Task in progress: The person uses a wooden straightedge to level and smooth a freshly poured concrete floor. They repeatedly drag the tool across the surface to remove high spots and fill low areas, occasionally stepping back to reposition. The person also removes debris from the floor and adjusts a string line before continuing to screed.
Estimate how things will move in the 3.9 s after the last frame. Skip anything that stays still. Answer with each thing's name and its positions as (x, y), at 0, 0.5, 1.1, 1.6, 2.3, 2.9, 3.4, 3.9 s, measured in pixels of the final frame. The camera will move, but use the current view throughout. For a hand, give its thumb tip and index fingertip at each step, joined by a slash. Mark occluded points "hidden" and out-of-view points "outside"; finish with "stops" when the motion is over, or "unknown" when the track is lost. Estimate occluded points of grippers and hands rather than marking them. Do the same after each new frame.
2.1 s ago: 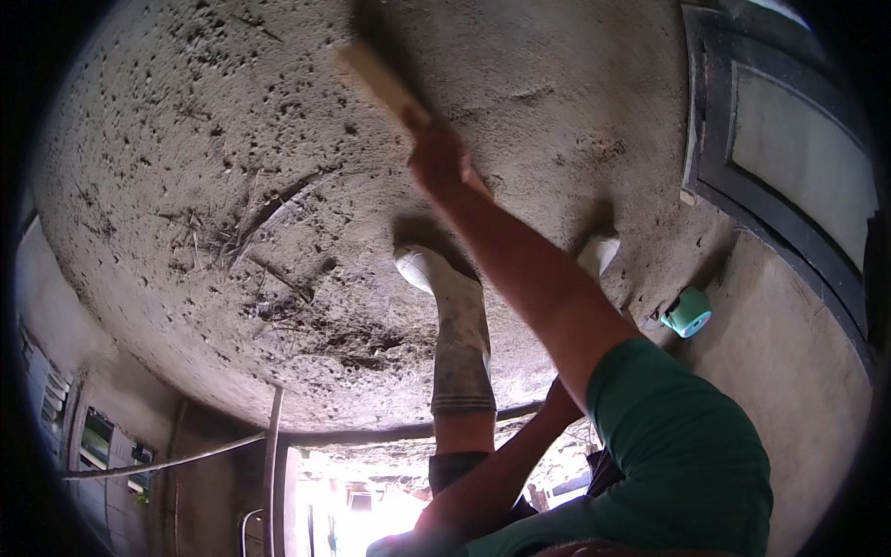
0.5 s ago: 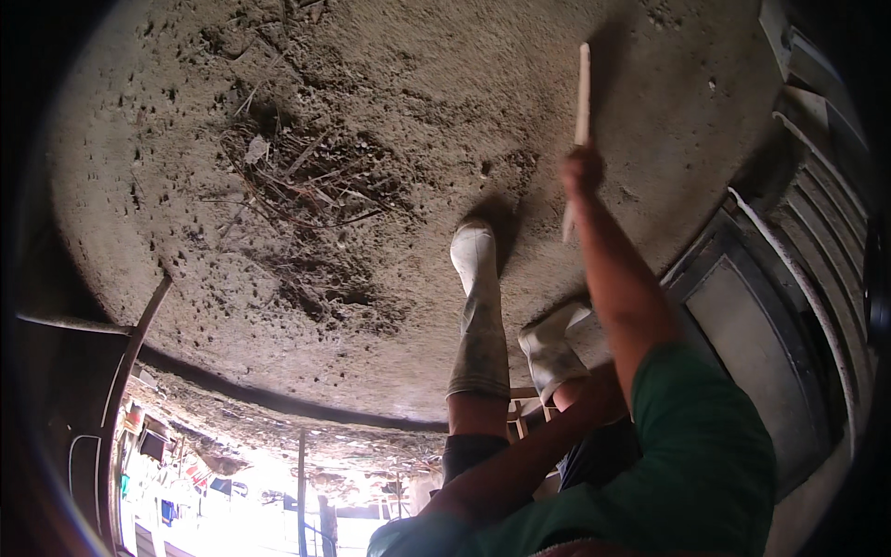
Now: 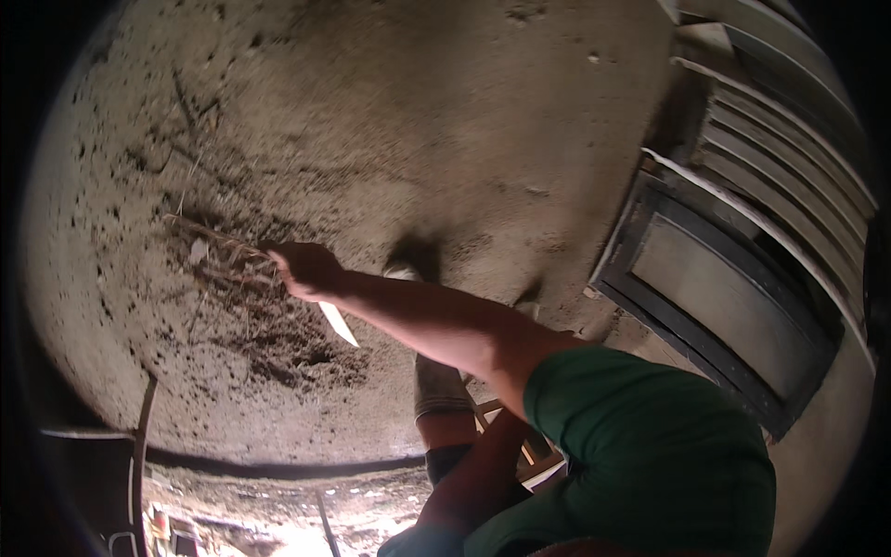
flat wooden board: (271, 259) (550, 167) (626, 164) (619, 87) outside outside outside (638, 17)
left hand: (571, 368)/(566, 346) (543, 303)/(532, 293) (635, 236)/(622, 226) (635, 224)/(619, 217) (631, 191)/(613, 185) (674, 131)/(655, 126) (639, 107)/(621, 100) (656, 76)/(641, 80)
right hand: (295, 260)/(273, 243) (555, 168)/(560, 156) (627, 166)/(636, 159) (616, 85)/(626, 80) (478, 6)/outside outside outside (638, 3)/(641, 9)

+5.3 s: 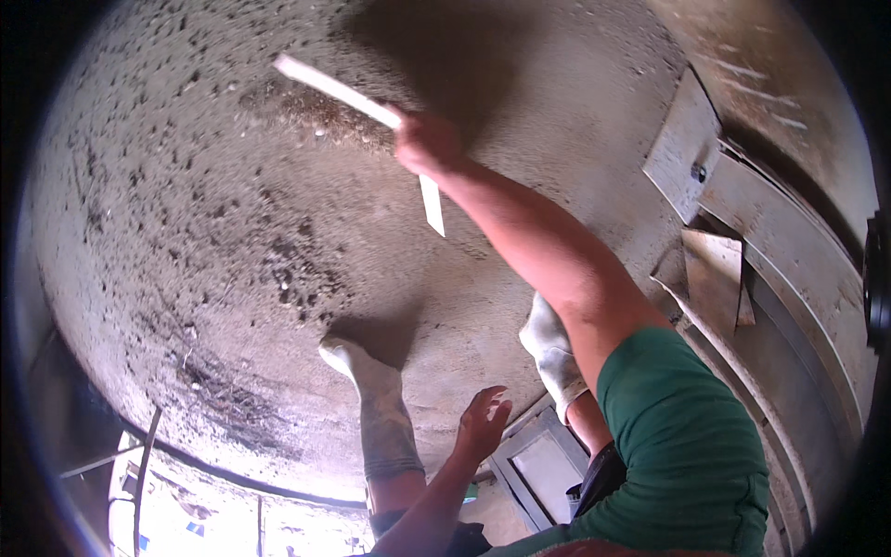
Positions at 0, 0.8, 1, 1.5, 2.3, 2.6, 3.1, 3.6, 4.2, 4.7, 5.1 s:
flat wooden board: (397, 125) (224, 250) (253, 258) (235, 133) (225, 233) (213, 270) (437, 200) (385, 201) (202, 369) (218, 395) (271, 328)
pile of twigs and mortar debris: (226, 397) (226, 397) (226, 397) (226, 397) (226, 397) (226, 397) (226, 397) (226, 397) (227, 400) (234, 430) (234, 430)
left hand: (509, 403)/(502, 389) (487, 426)/(486, 407) (476, 424)/(475, 403) (434, 433)/(428, 407) (412, 446)/(410, 415) (415, 422)/(411, 399) (373, 465)/(369, 448) (351, 485)/(350, 472) (310, 501)/(307, 486) (320, 501)/(316, 479) (331, 513)/(325, 491)
right hand: (406, 130)/(388, 104) (236, 251)/(230, 244) (243, 244)/(229, 229) (235, 144)/(232, 126) (231, 232)/(217, 225) (219, 273)/(211, 263) (423, 201)/(441, 181) (368, 208)/(374, 186) (206, 375)/(202, 366) (221, 400)/(210, 387) (273, 336)/(269, 319)

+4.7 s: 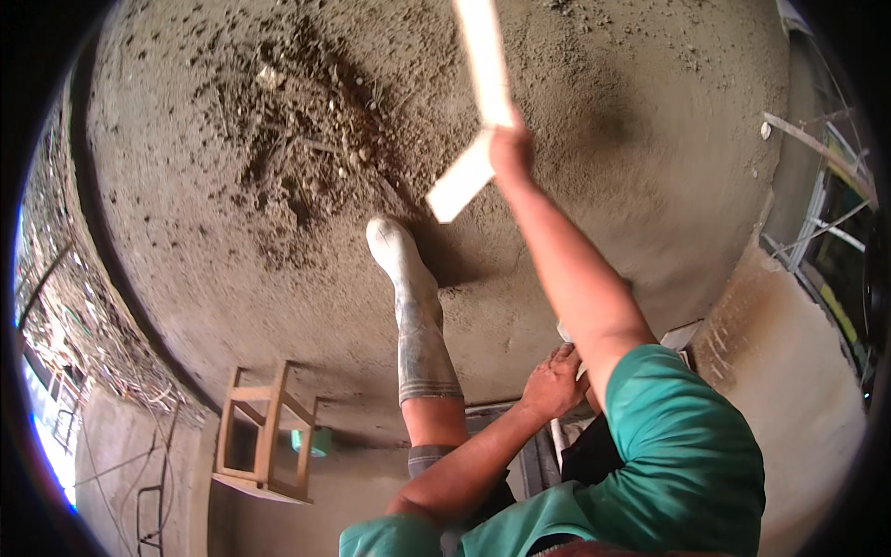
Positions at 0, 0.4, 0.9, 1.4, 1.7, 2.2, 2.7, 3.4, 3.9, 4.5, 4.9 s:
flat wooden board: (494, 118) (571, 184) (350, 114) (305, 83) (613, 44) (698, 115) outside outside outside outside (652, 27)
pile of twigs and mortar debris: (303, 125) (303, 125) (298, 148) (246, 130) stops
left hand: (589, 378)/(583, 350) (568, 401)/(567, 369) (520, 397)/(536, 349) (519, 324)/(512, 292) (571, 276)/(557, 254) (563, 272)/(553, 261) (592, 255)/(576, 252) (575, 250)/(562, 245) (580, 247)/(566, 243) (586, 235)/(573, 222) (576, 233)/(562, 215)
right hand: (501, 130)/(505, 104) (561, 187)/(578, 180) (337, 121)/(351, 106) (312, 83)/(315, 66) (614, 49)/(633, 37) (705, 102)/(708, 109) outside outside outside outside (640, 22)/(649, 12)

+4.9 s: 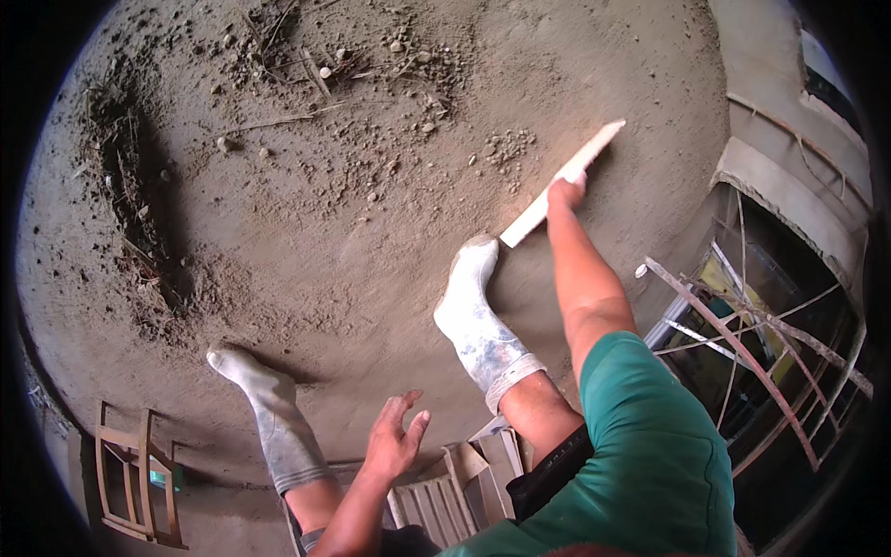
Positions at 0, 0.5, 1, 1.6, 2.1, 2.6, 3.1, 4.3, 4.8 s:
flat wooden board: (562, 180) (312, 69) (473, 6) (286, 55) (132, 147) (341, 197) (99, 212) (225, 407) (242, 397)
pile of twigs and mortar debris: (136, 202) (136, 202) (136, 202) (136, 202) (142, 191) (147, 190) (102, 198) (91, 222) (91, 222)
left hand: (428, 415)/(419, 394) (429, 423)/(420, 400) (403, 447)/(393, 419) (398, 449)/(388, 420) (391, 472)/(385, 440) (392, 480)/(384, 445) (384, 495)/(382, 458) (233, 417)/(249, 407) (256, 386)/(260, 380)
right hand: (553, 173)/(569, 163) (320, 95)/(318, 68) (455, 0)/outside (292, 64)/(288, 36) (129, 163)/(129, 136) (328, 208)/(335, 166) (95, 211)/(96, 171) (240, 428)/(249, 426) (263, 441)/(272, 440)

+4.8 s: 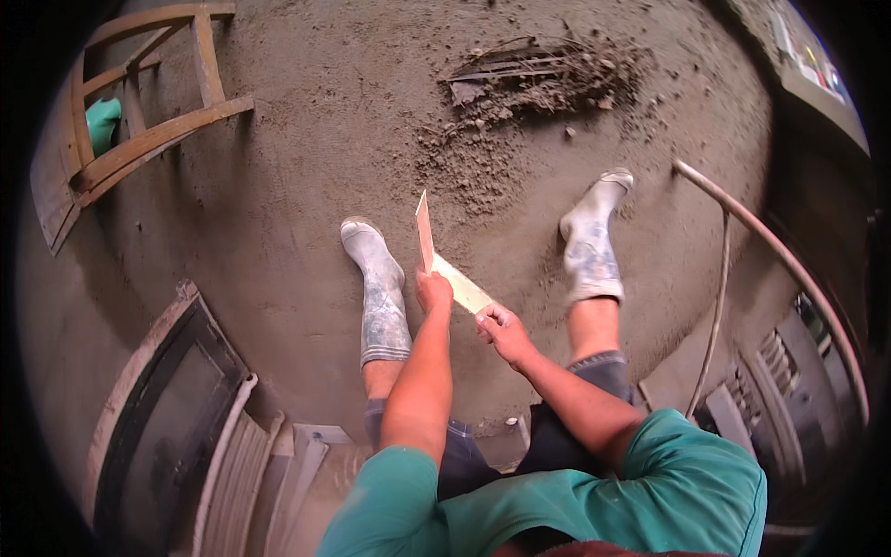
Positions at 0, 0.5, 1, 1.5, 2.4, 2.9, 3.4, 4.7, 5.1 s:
flat wooden board: (437, 265) (447, 217) (546, 51) (477, 27) (582, 70) (562, 140) (726, 198) (671, 382) (688, 370)
pile of twigs and mortar debris: (536, 79) (536, 79) (581, 60) (584, 61) (597, 52) (611, 40) stops
left hand: (432, 267)/(423, 263) (434, 200)/(429, 206) (552, 38)/(541, 33) (489, 8)/(479, 8) (570, 48)/(559, 50) (555, 131)/(537, 120) (696, 282)/(675, 266) (275, 417)/(252, 365) (339, 447)/(307, 398)
right hand: (479, 316)/(480, 321) (586, 235)/(574, 238) (617, 213)/(604, 213) (614, 208)/(604, 206) (632, 205)/(620, 203) (592, 225)/(575, 222) (727, 215)/(718, 197) (671, 391)/(680, 380) (695, 376)/(702, 361)

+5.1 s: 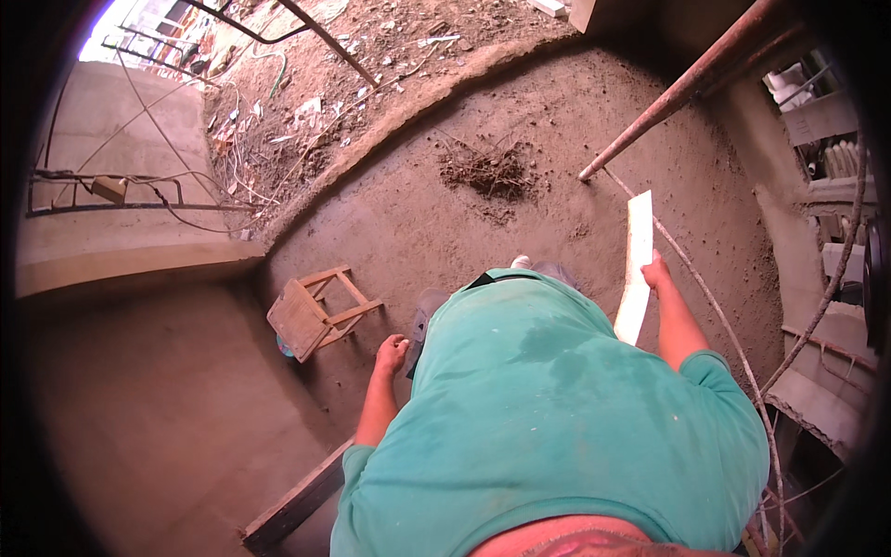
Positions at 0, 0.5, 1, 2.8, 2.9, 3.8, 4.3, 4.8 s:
flat wooden board: (638, 270) (623, 275) (578, 250) (543, 213) (536, 207) (482, 183) (473, 170) (465, 115)
pile of twigs and mortar debris: (487, 173) (487, 173) (487, 173) (487, 173) (495, 172) (480, 166) (477, 153) (474, 84)
left hand: (407, 340)/(402, 336) (393, 291)/(391, 289) (336, 216)/(336, 214) (457, 152)/(438, 161) (463, 149)/(445, 156) (478, 155)/(460, 159) (478, 151)/(464, 151) (477, 80)/(470, 79)
right hand: (643, 268)/(648, 256) (622, 284)/(628, 265) (576, 261)/(594, 248) (545, 212)/(556, 213) (539, 204)/(552, 204) (486, 189)/(488, 183) (476, 173)/(477, 171) (471, 110)/(477, 110)

